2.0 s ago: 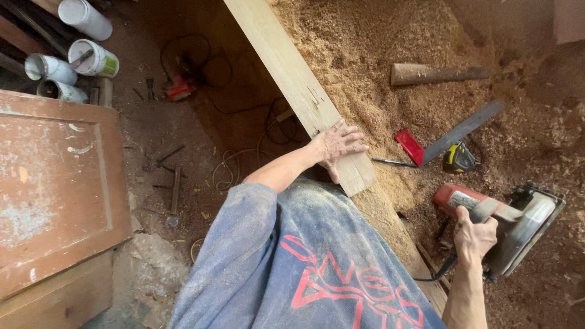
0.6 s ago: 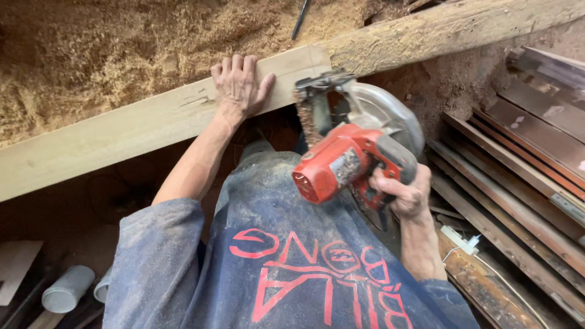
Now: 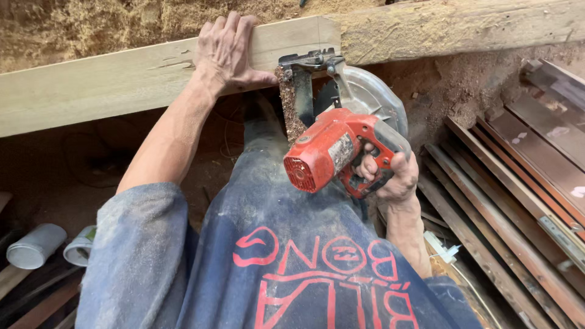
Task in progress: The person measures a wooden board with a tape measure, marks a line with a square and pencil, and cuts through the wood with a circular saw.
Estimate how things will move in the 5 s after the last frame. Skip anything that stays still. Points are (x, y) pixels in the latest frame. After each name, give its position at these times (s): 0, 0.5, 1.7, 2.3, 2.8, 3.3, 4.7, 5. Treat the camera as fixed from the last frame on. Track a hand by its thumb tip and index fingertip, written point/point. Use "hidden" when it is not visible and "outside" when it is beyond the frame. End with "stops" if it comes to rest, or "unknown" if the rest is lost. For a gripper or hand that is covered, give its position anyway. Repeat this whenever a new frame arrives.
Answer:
long pale wooden board: (155, 79) (173, 82) (180, 85) (181, 84) (180, 86) (184, 86) hidden hidden
red circular saw: (343, 133) (342, 126) (344, 126) (340, 126) (340, 125) (340, 126) (341, 122) (341, 120)
left hand: (274, 85)/(246, 23) (279, 88)/(250, 30) (282, 89)/(250, 40) stops

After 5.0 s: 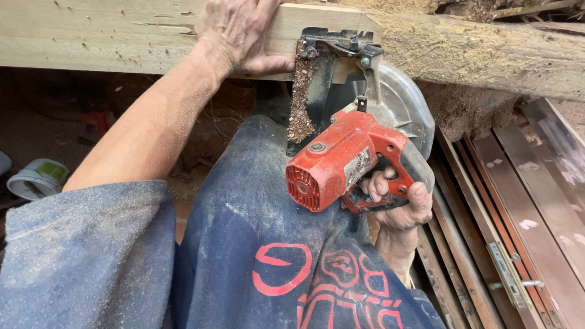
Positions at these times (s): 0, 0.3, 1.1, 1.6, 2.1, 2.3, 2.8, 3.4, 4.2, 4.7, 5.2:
long pale wooden board: hidden (168, 38) (166, 40) (161, 39) (159, 41) (158, 41) (156, 42) (154, 42) (145, 29) (113, 26) (40, 14)
red circular saw: (358, 131) (358, 130) (362, 123) (365, 118) (368, 110) (369, 108) (372, 102) (377, 92) (368, 74) (363, 50) (396, 31)
right hand: (422, 188)/(389, 176) (423, 186)/(391, 174) (427, 178)/(395, 166) (432, 171)/(399, 161) (439, 163)/(403, 154) (441, 161)/(404, 152) (438, 158)/(409, 144) (416, 148)/(415, 134) (411, 122)/(417, 108) (423, 111)/(439, 76) (442, 120)/(454, 102)

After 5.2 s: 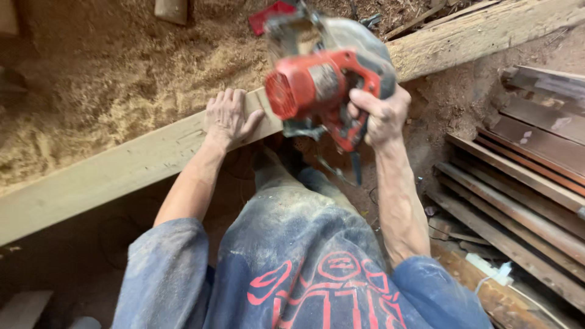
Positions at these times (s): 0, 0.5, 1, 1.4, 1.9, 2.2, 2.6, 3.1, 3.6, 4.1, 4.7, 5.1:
long pale wooden board: (146, 163) (128, 174) (144, 158) (137, 163) (129, 172) (142, 190) (116, 204) (42, 289) outside (281, 57) (290, 99) (262, 116)
red circular saw: (331, 75) (406, 114) outside outside outside stops
short pale wood offcut: hidden (291, 20) (291, 20) (291, 20) (277, 6) outside outside outside stops
left hand: (263, 115)/(242, 99) (260, 113)/(241, 95) (248, 111)/(197, 118) (191, 117)/(157, 158) (141, 145)/(130, 180) (110, 209)/(117, 180) (95, 221)/(103, 189) (32, 309)/(22, 267) outside (232, 185)/(189, 164) (240, 141)/(257, 101) (240, 146)/(244, 102)
right hand: (356, 94)/(358, 83) (418, 137)/(427, 121) outside outside (271, 12)/outside (252, 10)/(262, 37) (228, 137)/(223, 143) (225, 138)/(220, 145) (218, 128)/(219, 120) outside (391, 69)/(385, 64) (317, 71)/(323, 79)

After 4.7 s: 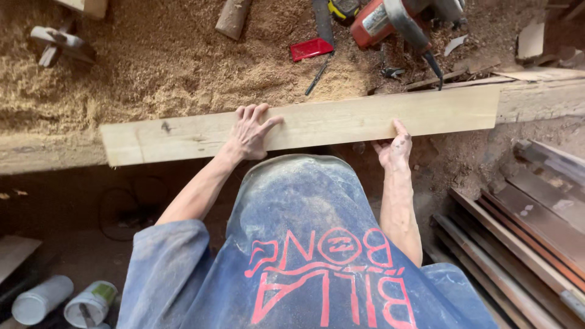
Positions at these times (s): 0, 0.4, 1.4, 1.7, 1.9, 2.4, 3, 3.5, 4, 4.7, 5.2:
long pale wooden board: (311, 123) (286, 131) (270, 133) (277, 133) (278, 130) (285, 131) (270, 131) stops
yellow and black tape measure: (344, 9) (344, 9) (344, 9) (344, 9) (344, 9) (324, 13) (305, 92) (281, 157) (332, 119) (335, 112) (339, 114)
dark pencil: (319, 74) (319, 74) (290, 114) (284, 112) (287, 105) hidden hidden hidden (350, 126) (354, 114) (355, 114)
left hand: (257, 150)/(282, 120) (255, 155)/(271, 118) (280, 132)/(294, 117) (281, 138)/(291, 119) (280, 129)/(290, 113) (277, 160)/(278, 115) (260, 146)/(253, 141) (255, 168)/(256, 163) (94, 162)/(94, 160) (78, 161)/(78, 162) (167, 140)/(161, 141)
right hand: (397, 121)/(393, 117) (338, 107)/(341, 115) (294, 108)/(301, 112) (277, 108)/(279, 113) (275, 99)/(285, 109) (325, 30)/outside (299, 83)/(282, 91) (264, 179)/(264, 166) (312, 129)/(325, 119) (319, 119)/(332, 111) (322, 116)/(334, 109)

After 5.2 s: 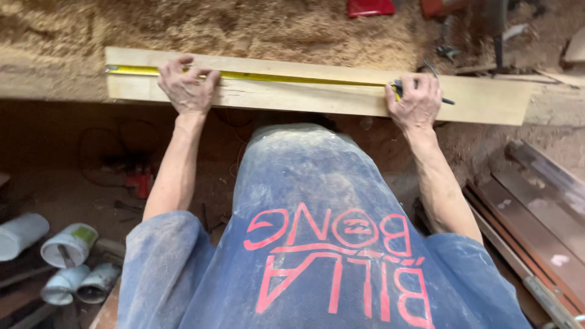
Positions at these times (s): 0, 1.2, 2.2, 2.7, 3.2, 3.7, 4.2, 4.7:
yellow and black tape measure: (402, 90) (407, 93) (407, 93) (407, 93) (405, 84) (405, 93) (408, 105) (409, 107)
dark pencil: (430, 96) (396, 110) (381, 83) (368, 87) (396, 97) (397, 104) (372, 114) (367, 95)
left hand: (215, 75)/(208, 74) (320, 77)/(317, 72) (319, 76)/(316, 72) (320, 77)/(318, 72) (319, 75)/(318, 72) (323, 79)/(320, 76) stops
right hand: (389, 89)/(405, 84) (376, 93)/(379, 86) (350, 90)/(345, 84) (346, 79)/(348, 73) (385, 87)/(397, 79) (388, 94)/(400, 87) (355, 97)/(353, 89) (341, 91)/(344, 86)

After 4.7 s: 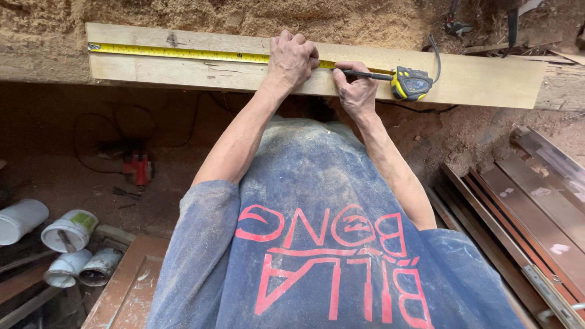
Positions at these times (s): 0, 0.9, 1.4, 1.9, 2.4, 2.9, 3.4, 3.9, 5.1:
yellow and black tape measure: (411, 84) (411, 83) (412, 80) (401, 63) (376, 14) outside stops
dark pencil: (364, 74) (362, 75) (386, 79) (398, 77) (381, 31) outside outside (502, 73) (380, 108)
red-handled try square: outside outside outside outside outside outside outside (485, 36) (383, 44)
left hand: (316, 62)/(313, 58) (316, 62)/(312, 57) (314, 61)/(312, 57) (310, 53)/(302, 45) (299, 37)/(297, 33) (311, 63)/(297, 46) (351, 81)/(345, 57) (361, 19)/outside (354, 99)/(390, 55)
right hand: (336, 70)/(339, 65) (336, 70)/(337, 67) (363, 62)/(366, 54) (379, 72)/(397, 54) (357, 33)/(370, 7) outside outside (508, 49)/(503, 49) (383, 95)/(383, 96)

